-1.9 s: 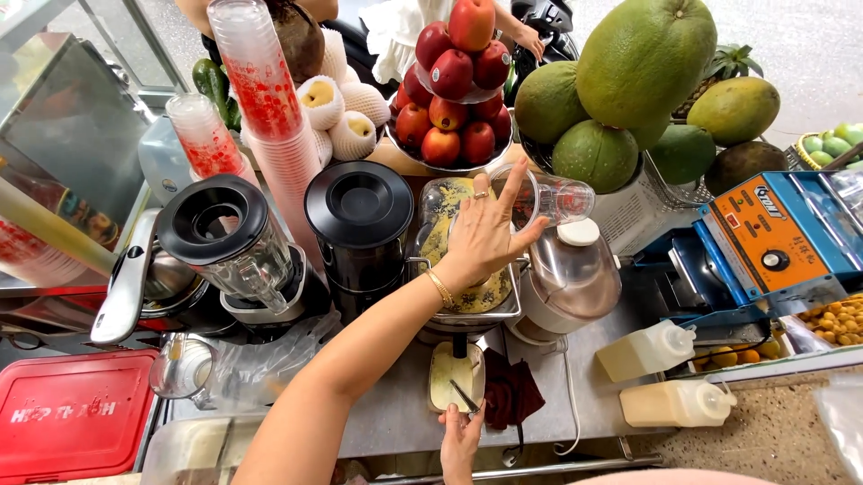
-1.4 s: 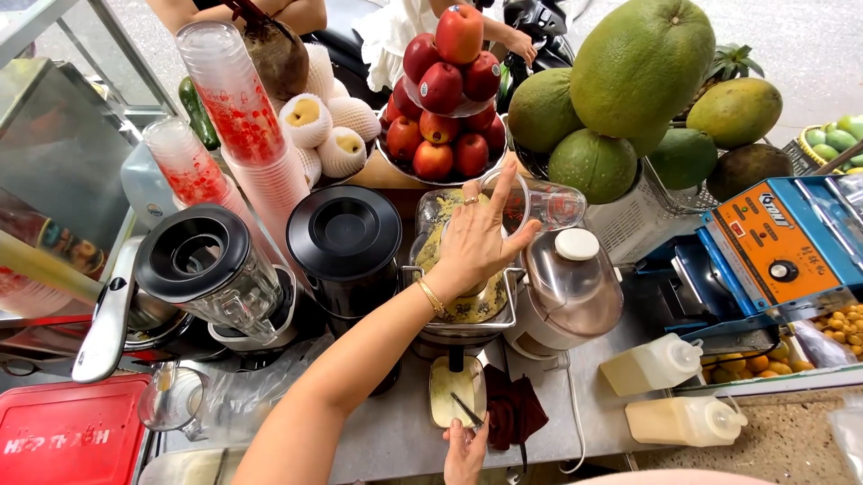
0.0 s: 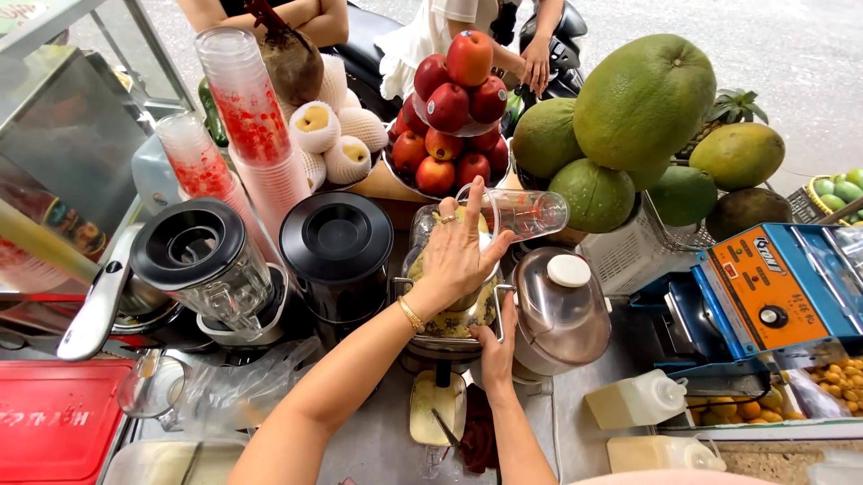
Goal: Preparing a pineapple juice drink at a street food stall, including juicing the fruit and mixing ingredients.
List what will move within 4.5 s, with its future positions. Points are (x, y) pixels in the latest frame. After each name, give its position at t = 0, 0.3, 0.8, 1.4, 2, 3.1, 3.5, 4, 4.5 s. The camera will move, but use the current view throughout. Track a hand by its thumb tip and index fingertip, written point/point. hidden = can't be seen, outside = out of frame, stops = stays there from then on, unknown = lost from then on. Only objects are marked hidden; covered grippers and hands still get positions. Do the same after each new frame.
clear plastic cup: (519, 213) (535, 235) (391, 425) (357, 466) (346, 472) (422, 437) (424, 438) (409, 432) (393, 438)
clear juice pitcher: (437, 408) (437, 408) (436, 411) (434, 414) (434, 405) (450, 474) (430, 476) (402, 472) (398, 484)
left hand: (510, 241)/(471, 179) (503, 282)/(449, 218) (395, 480)/(315, 429) outside/(300, 423) outside/(312, 428) (423, 479)/(412, 404) outside/(410, 403) outside/(391, 400) outside/(382, 410)
right hand: (479, 331)/(508, 295) (477, 325)/(506, 292) (472, 317)/(504, 289) (462, 421)/(477, 411) (455, 420)/(457, 419) (471, 449)/(477, 409) (457, 451)/(455, 401) (419, 483)/(402, 425) (438, 471)/(439, 424)

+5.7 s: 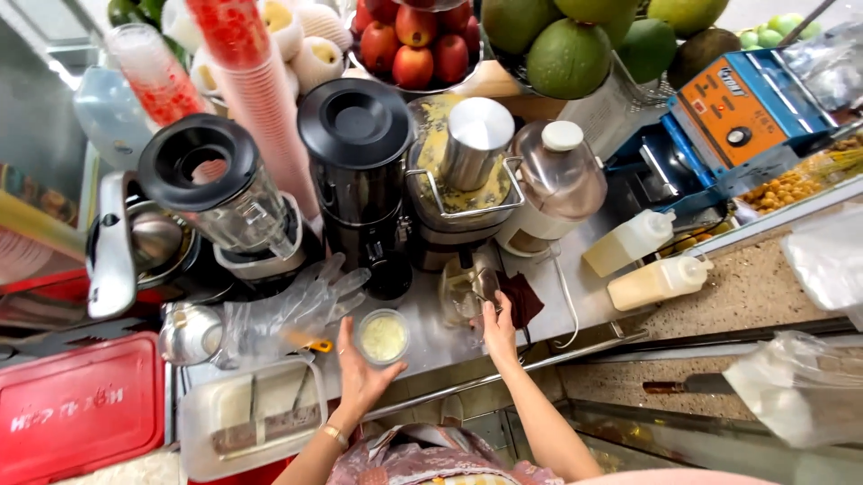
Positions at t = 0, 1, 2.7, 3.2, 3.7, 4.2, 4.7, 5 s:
small jar of brown powder: hidden (511, 91) hidden (501, 115) (583, 144) (615, 150) (599, 248) (563, 329)
red jar lid: hidden (511, 84) hidden (501, 110) (585, 135) (638, 145) (625, 268) (587, 345)
left hand: (402, 366)/(344, 321) (553, 237)/(553, 217) unknown
right hand: (492, 303)/(500, 293) (570, 139)/(562, 128) (478, 158)/(454, 133) (479, 154)/(470, 135) (565, 139)/(574, 153) (615, 150)/(639, 149) (607, 253)/(625, 249) (576, 331)/(595, 322)

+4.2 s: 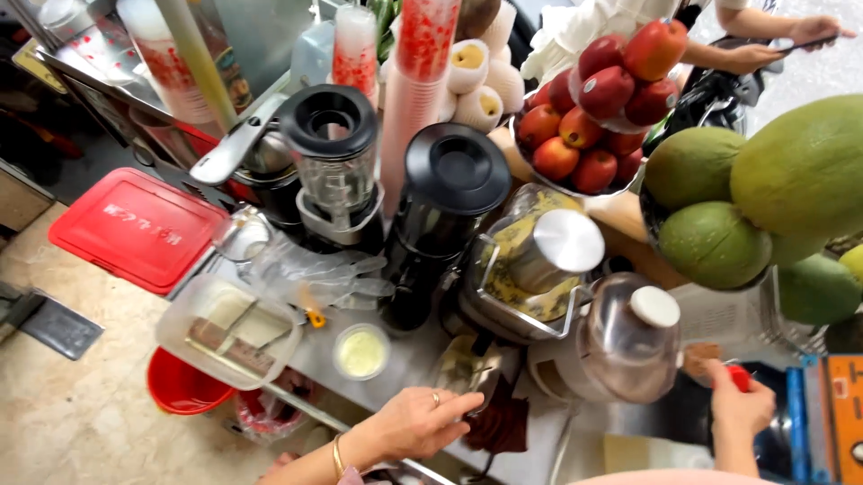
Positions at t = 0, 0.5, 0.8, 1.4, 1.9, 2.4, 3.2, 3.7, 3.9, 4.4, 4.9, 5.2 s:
small jar of brown powder: (707, 364) (601, 446) outside outside outside outside (225, 345) (246, 339) (250, 328) (244, 330) (256, 323) (266, 331)
red jar lid: (736, 379) outside outside outside outside outside (210, 344) (281, 322) (270, 300) (261, 303) (263, 298) (278, 308)
tiny plastic spoon: hidden hidden hidden hidden hidden hidden hidden hidden hidden (345, 358) (361, 371) (360, 371)
left hand: (463, 431)/(477, 398) (330, 431)/(339, 396) (307, 474)/(316, 430) outside/(358, 468) outside/(364, 456) outside/(400, 465) (321, 401)/(335, 359) (317, 407)/(348, 353) (322, 377)/(344, 332) (323, 380)/(337, 335) (309, 377)/(324, 329) (319, 379)/(338, 337)
right hand: (711, 365)/(742, 384) (617, 458)/(641, 472) outside outside outside outside (321, 401)/(324, 344) (367, 362)/(360, 352) (350, 375)/(348, 357) (355, 364)/(355, 357) (376, 373)/(374, 372) (363, 374)/(363, 372)

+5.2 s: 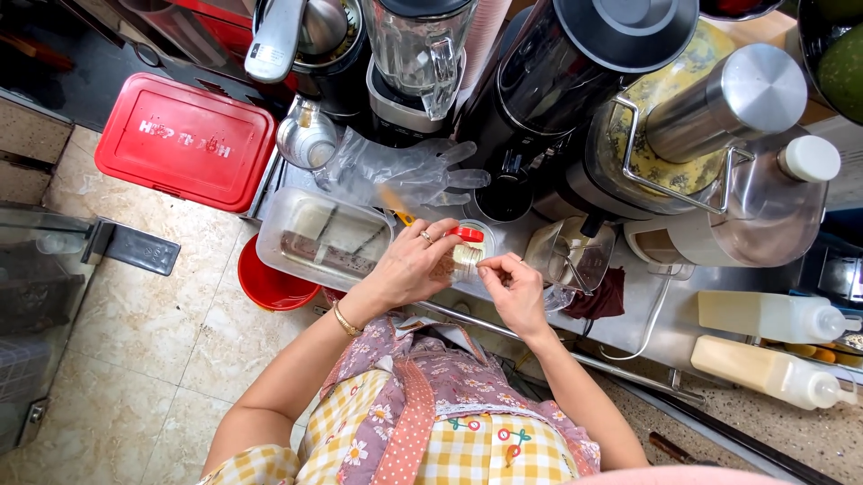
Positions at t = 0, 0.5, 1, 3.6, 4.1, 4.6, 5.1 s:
small jar of brown powder: (454, 260) (413, 249) (468, 292) hidden hidden hidden hidden
red jar lid: (467, 233) (417, 219) (474, 258) hidden hidden hidden hidden
tiny plastic spoon: (479, 267) (495, 249) (496, 303) hidden hidden hidden hidden
squeeze bottle of clear syrup: (769, 317) (769, 317) (769, 317) hidden (713, 315) (664, 362) (438, 289)
left hand: (445, 281)/(459, 239) (410, 269)/(413, 226) (464, 317)/(485, 270) unknown
right hand: (483, 270)/(482, 267) (509, 262)/(508, 259) (493, 255)/(484, 264) unknown

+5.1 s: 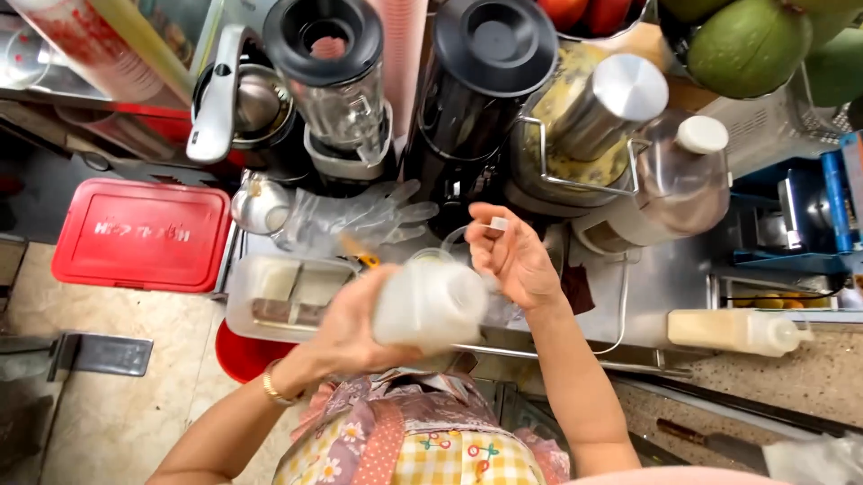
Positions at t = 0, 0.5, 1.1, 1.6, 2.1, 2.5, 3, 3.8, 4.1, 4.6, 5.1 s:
metal spoon: hidden (532, 273) (547, 262) (474, 293) (477, 295) (476, 293) (470, 298) (476, 294) (454, 291) hidden hidden
squeeze bottle of clear syrup: (425, 307) (294, 297) (344, 310) (340, 318) (349, 310) (343, 314) (357, 305) (362, 303) (373, 307) (452, 315) (802, 290)
left hand: (421, 354)/(413, 270) (310, 330)/(273, 276) (352, 323)/(333, 278) (345, 318)/(350, 278) (362, 320)/(356, 270) (352, 317)/(352, 276) (370, 319)/(358, 270) (372, 325)/(355, 269) (377, 333)/(354, 276) (430, 347)/(416, 279) (732, 324)/(718, 262)
right hand: (508, 219)/(482, 220) (518, 279)/(530, 268) (567, 277)/(571, 275) (507, 301)/(498, 294) (505, 309)/(500, 299) (508, 306)/(500, 297) (496, 318)/(493, 307) (502, 305)/(496, 296) (465, 299)/(466, 282) (511, 324)/(512, 284) (624, 401)/(656, 396)

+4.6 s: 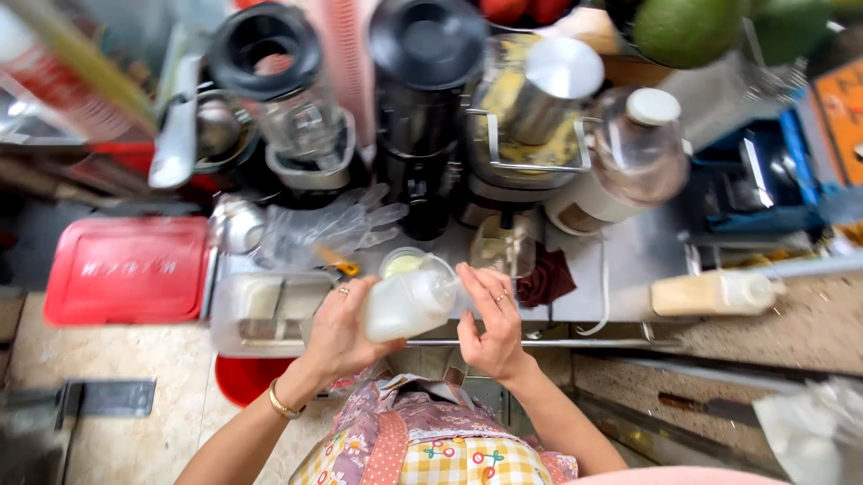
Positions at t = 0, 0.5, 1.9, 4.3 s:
squeeze bottle of clear syrup: (405, 304) (694, 249) (535, 283) (728, 242)
squeeze bottle of condensed milk: (712, 294) (712, 294) (712, 294) (560, 260)
left hand: (401, 342)/(380, 279) (695, 286)/(676, 228) (533, 316)/(517, 257) (579, 299)/(571, 234)
right hand: (474, 310)/(468, 270) (610, 378)/(642, 369) (600, 273)/(614, 252) (598, 308)/(616, 253)

